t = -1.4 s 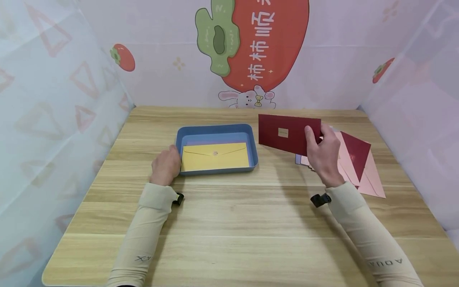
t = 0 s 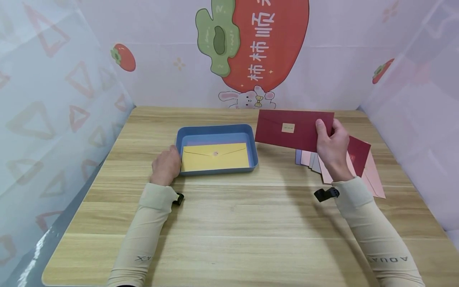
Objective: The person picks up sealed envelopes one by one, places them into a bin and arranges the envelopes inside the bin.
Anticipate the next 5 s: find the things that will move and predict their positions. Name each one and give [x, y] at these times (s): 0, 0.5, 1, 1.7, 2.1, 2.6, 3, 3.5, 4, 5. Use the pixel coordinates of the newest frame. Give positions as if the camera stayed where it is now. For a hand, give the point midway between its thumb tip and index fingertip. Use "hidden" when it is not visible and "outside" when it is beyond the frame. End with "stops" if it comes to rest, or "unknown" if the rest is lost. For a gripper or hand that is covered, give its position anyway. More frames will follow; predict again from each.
dark red envelope with gold seal: [294, 130] [291, 129] [287, 130] [279, 130] [275, 131] [270, 131] [266, 132] [261, 132] [257, 133] [249, 134]
right hand: [316, 120] [314, 120] [311, 119] [303, 118] [298, 119] [292, 119] [288, 120] [282, 119] [278, 120] [269, 120]

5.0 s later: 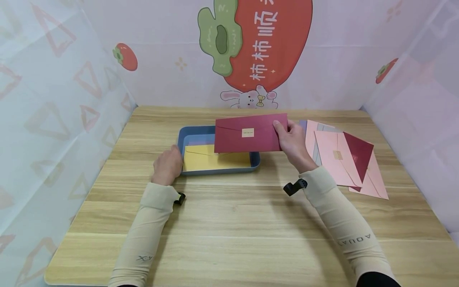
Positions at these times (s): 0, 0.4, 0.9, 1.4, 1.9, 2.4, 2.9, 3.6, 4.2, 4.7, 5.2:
dark red envelope with gold seal: [251, 134] [247, 136] [238, 140] [229, 144] [225, 147] [221, 150] [219, 156] stops
right hand: [272, 120] [267, 121] [255, 125] [245, 129] [239, 132] [238, 139] [240, 141] [243, 137] [258, 136] [270, 138] [281, 141]

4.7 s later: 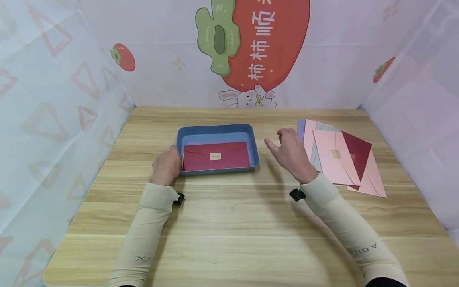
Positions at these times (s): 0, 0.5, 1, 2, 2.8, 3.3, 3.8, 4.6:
right hand: [269, 138] [279, 140] [292, 143] [318, 151] [337, 160] [349, 177] [349, 181] [351, 184]

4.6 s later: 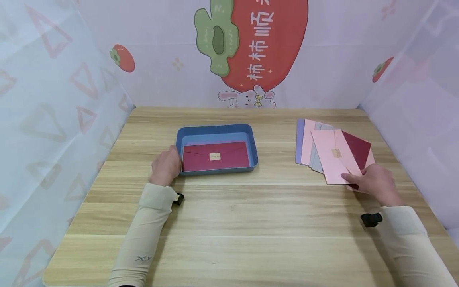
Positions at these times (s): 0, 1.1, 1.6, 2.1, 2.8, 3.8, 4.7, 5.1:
pink envelope with gold seal: [337, 157] [338, 143] [342, 136] [338, 135] [333, 134] [320, 135] [310, 137] [304, 136]
right hand: [350, 183] [357, 150] [361, 139] [360, 129] [359, 123] [350, 124] [338, 124] [332, 123]

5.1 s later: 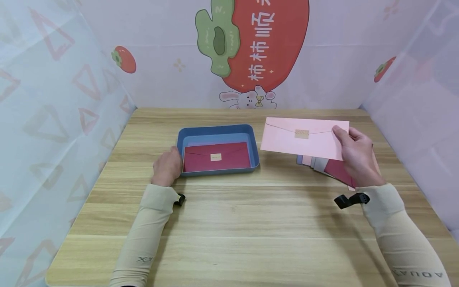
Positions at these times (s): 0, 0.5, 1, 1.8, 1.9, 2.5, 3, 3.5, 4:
pink envelope with gold seal: [305, 137] [296, 136] [288, 136] [277, 136] [276, 136] [268, 138] [259, 138] [250, 140] [240, 141]
right hand: [333, 124] [325, 122] [316, 120] [302, 121] [300, 122] [291, 122] [283, 123] [272, 123] [261, 123]

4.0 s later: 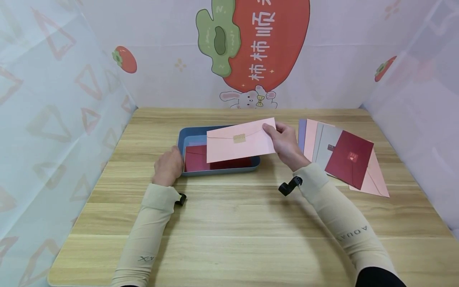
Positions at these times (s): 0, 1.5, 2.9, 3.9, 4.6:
pink envelope with gold seal: [241, 140] [219, 150] [218, 157] stops
right hand: [261, 123] [234, 133] [237, 136] [258, 136] [282, 140]

